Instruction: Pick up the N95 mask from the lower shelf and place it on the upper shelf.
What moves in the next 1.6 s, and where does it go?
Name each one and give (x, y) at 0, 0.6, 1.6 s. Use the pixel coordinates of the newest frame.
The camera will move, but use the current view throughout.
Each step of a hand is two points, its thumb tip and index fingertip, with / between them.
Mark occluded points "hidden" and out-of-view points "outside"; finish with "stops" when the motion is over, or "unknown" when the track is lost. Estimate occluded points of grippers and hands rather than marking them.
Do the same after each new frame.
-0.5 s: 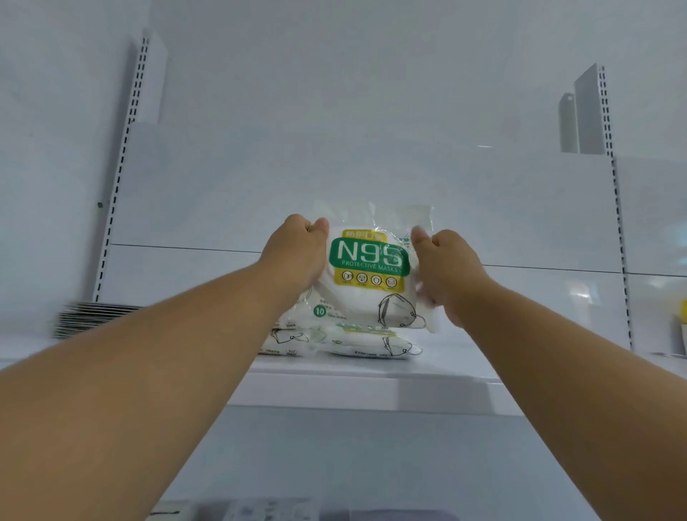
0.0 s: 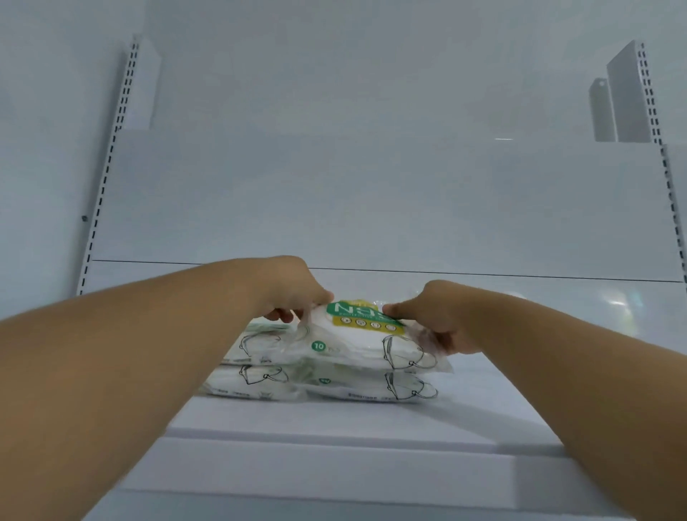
white N95 mask pack with green and yellow label: (370, 334) (369, 355) (363, 353)
left hand: (329, 296)/(309, 311) (290, 321)/(288, 328) (272, 303)/(270, 319)
right hand: (380, 309)/(399, 320) (328, 333)/(325, 338) (326, 317)/(333, 328)

